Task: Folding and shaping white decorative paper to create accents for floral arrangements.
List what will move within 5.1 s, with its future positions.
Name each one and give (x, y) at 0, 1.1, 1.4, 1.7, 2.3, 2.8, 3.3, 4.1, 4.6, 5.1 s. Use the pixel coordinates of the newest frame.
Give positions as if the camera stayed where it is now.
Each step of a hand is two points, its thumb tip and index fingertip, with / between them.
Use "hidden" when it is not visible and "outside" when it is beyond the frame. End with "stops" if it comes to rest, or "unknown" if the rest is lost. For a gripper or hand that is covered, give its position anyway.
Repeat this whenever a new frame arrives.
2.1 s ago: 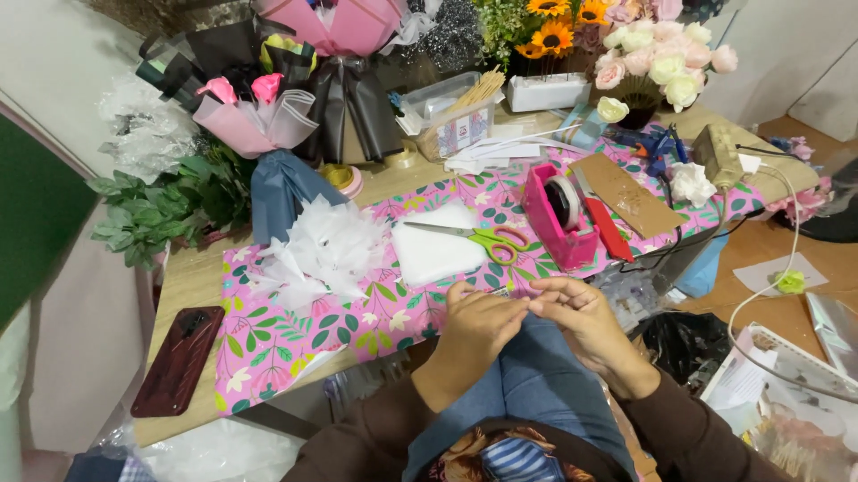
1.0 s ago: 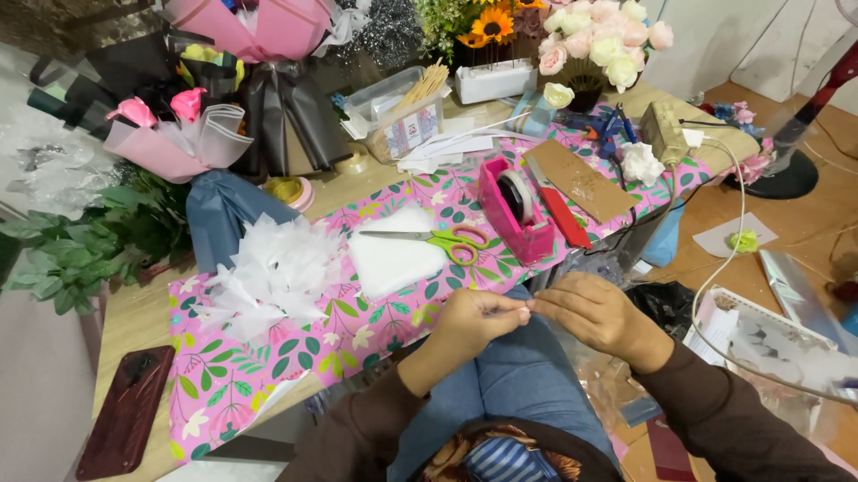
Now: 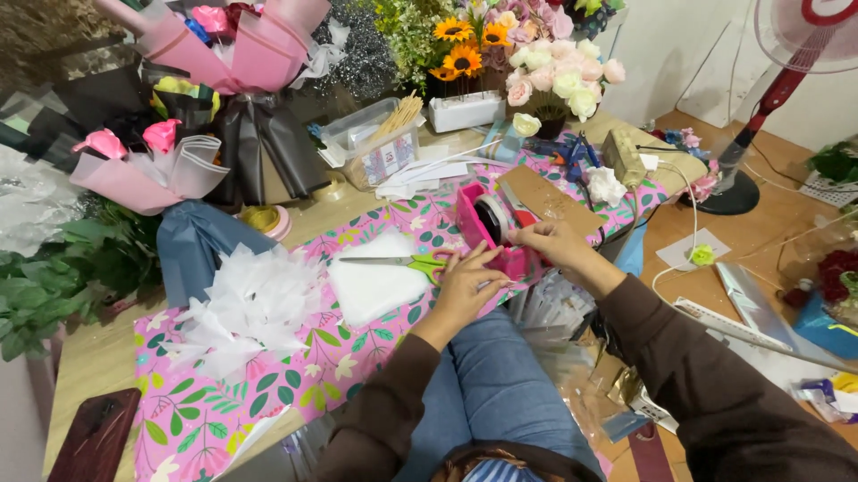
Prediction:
folded white paper accent: (485, 284) hidden hidden hidden (476, 297) (472, 326) (475, 339) (492, 337) (500, 350) (499, 345)
left hand: (504, 282)/(509, 281) (512, 280)/(513, 278) (511, 279)/(512, 277) (512, 278)/(512, 275) (483, 297)/(483, 288) (486, 328)/(490, 318) (486, 332)/(492, 328) (491, 340)/(495, 344) (489, 349)/(493, 357) (471, 340)/(493, 349)
right hand: (504, 232)/(508, 241) (520, 247)/(519, 251) (521, 249)/(521, 257) (520, 253)/(523, 257) (528, 291)/(525, 291) (491, 325)/(490, 325) (496, 327)/(498, 326) (508, 333)/(502, 337) (509, 359)/(502, 343) (510, 346)/(507, 341)

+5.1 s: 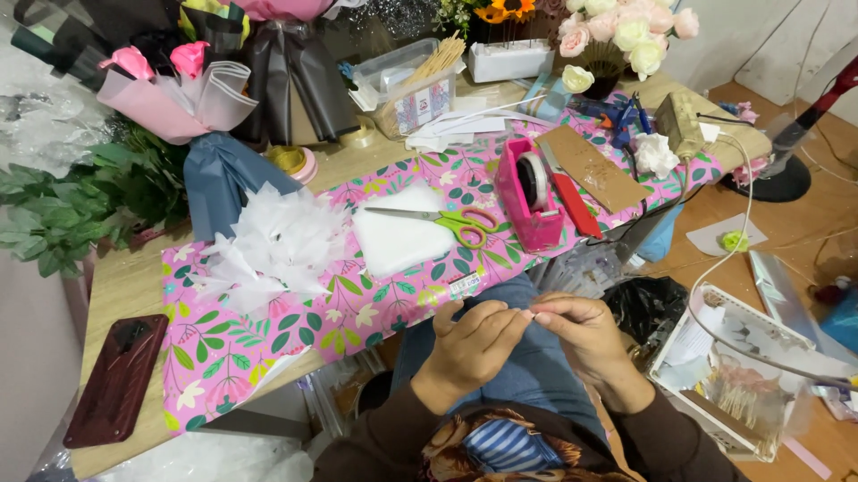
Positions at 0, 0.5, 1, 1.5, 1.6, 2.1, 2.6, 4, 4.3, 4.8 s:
folded white paper accent: (528, 315) (507, 322) (511, 323) (527, 314) (532, 316) (519, 322) (511, 319) (497, 261) (518, 242) hidden
left hand: (504, 307)/(525, 318) (520, 316)/(523, 322) (526, 316)/(529, 321) (529, 317)/(531, 311) (535, 320)/(536, 313) (535, 327)/(536, 320) (516, 324)/(516, 316) (515, 258)/(520, 257) (539, 240)/(542, 237) (538, 240)/(538, 238)
right hand: (537, 316)/(534, 311) (540, 319)/(532, 305) (542, 312)/(536, 313) (573, 302)/(569, 299) (561, 300)/(557, 296) (541, 312)/(535, 305) (584, 307)/(570, 299) (546, 199)/(548, 207) (546, 194)/(551, 203) (549, 189)/(552, 195)

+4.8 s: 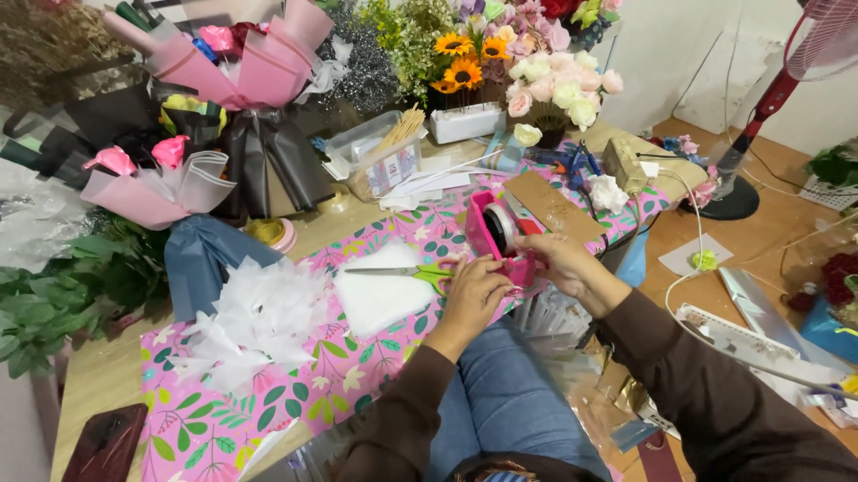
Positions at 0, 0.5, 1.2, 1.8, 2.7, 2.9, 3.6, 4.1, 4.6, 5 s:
folded white paper accent: hidden hidden (479, 291) (492, 318) (484, 337) (478, 344) (507, 343) (513, 352) (494, 365) (487, 366)
left hand: (510, 287)/(509, 285) (511, 288)/(510, 285) (491, 287)/(493, 287) (491, 320)/(492, 313) (497, 338)/(500, 334) (502, 341)/(505, 338) (499, 347)/(501, 354) (508, 354)/(508, 357) (509, 358)/(512, 362) (506, 360)/(511, 365)
right hand: (512, 240)/(515, 245) (522, 266)/(523, 273) (535, 286)/(534, 283) (504, 326)/(506, 324) (512, 335)/(508, 303) (507, 339)/(499, 329) (524, 354)/(521, 341) (524, 354)/(520, 348) (527, 361)/(514, 340) (518, 358)/(509, 353)

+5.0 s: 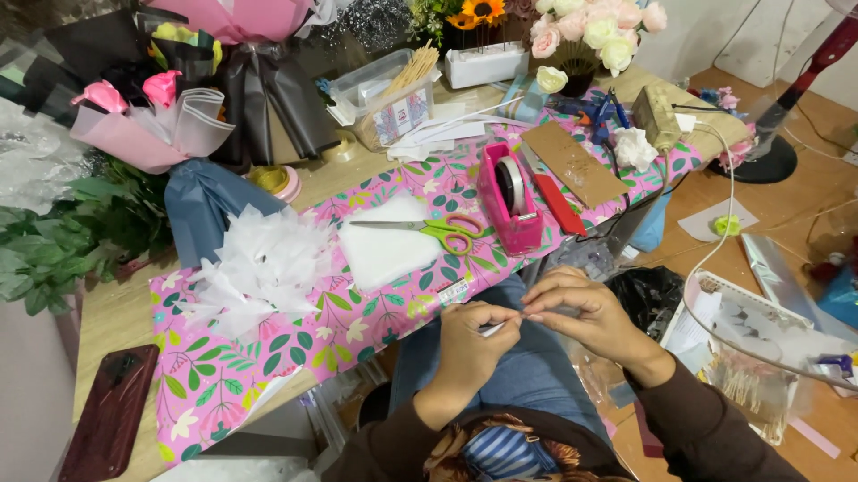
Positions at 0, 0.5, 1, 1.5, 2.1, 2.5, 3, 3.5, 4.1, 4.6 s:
folded white paper accent: (499, 325) (527, 320) (497, 329) (516, 320) (515, 325) (500, 331) (500, 330) (513, 327) (513, 327) (486, 324)
left hand: (520, 320)/(524, 326) (525, 322)/(527, 332) (520, 323)/(521, 326) (508, 320)/(510, 327) (513, 329)/(515, 335) (520, 330)/(520, 323) (516, 327)/(518, 322) (518, 332)/(523, 327) (510, 328)/(517, 330) (504, 321)/(502, 310)
right hand: (532, 319)/(523, 314) (548, 325)/(534, 325) (530, 324)/(522, 314) (529, 330)/(524, 320) (527, 328)/(524, 325) (531, 322)/(529, 319) (533, 322)/(526, 315) (526, 333)/(521, 331) (536, 318)/(529, 313) (525, 318)/(527, 310)

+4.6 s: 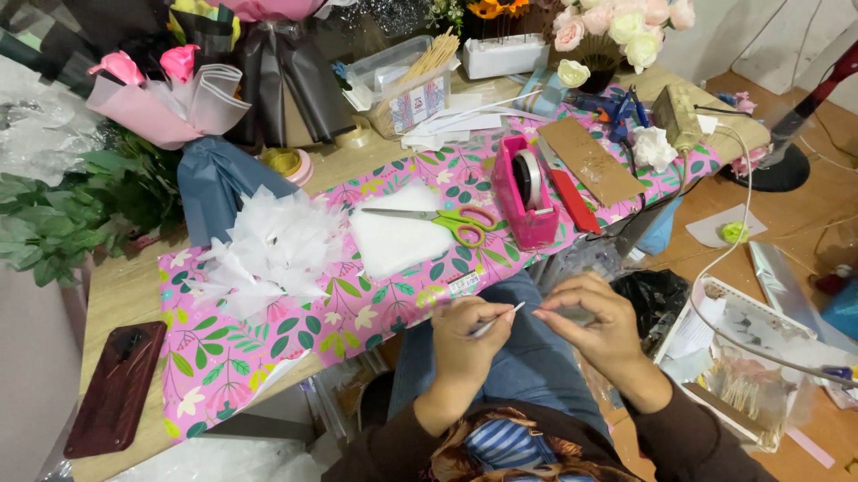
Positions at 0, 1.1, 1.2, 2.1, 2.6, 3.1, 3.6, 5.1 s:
folded white paper accent: (496, 319) (497, 327) (491, 326) (425, 275) (442, 320) (188, 199) hidden hidden
left hand: (514, 316)/(513, 305) (516, 325)/(515, 326) (511, 324)/(509, 325) (443, 286)/(444, 300) (446, 322)/(440, 318) (223, 217)/(209, 220) (269, 230)/(273, 227) (361, 249)/(362, 252)
right hand: (536, 314)/(538, 307) (521, 315)/(520, 317) (518, 320)/(514, 308) (461, 298)/(443, 293) (454, 309)/(448, 279) (468, 308)/(462, 295) (479, 289)/(473, 279) (444, 239)/(450, 190)

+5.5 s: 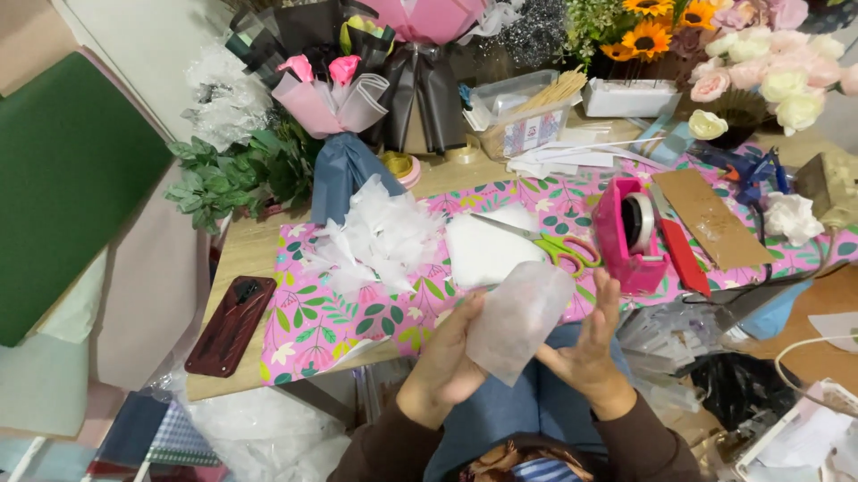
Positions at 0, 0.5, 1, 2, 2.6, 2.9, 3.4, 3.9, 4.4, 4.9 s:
translucent white paper sheet: (517, 319) (540, 385) (549, 419) (552, 396) (542, 419) (554, 403) (534, 383) (546, 388) (537, 358) (544, 358)
left hand: (483, 294)/(508, 292) (511, 360)/(503, 308) (537, 408)/(521, 328) (535, 409)/(538, 338) (534, 399)/(538, 338) (531, 374)/(509, 319) (455, 341)/(543, 327) (559, 423)/(571, 376) (527, 368)/(533, 349) (541, 371)/(523, 339)
right hand: (523, 341)/(596, 315) (574, 405)/(561, 397) (585, 452)/(575, 438) (575, 416)/(583, 411) (562, 400)/(570, 391) (573, 379)/(582, 373) (549, 448)/(544, 438) (561, 377)/(563, 359) (555, 392)/(548, 392) (559, 375)/(558, 351)

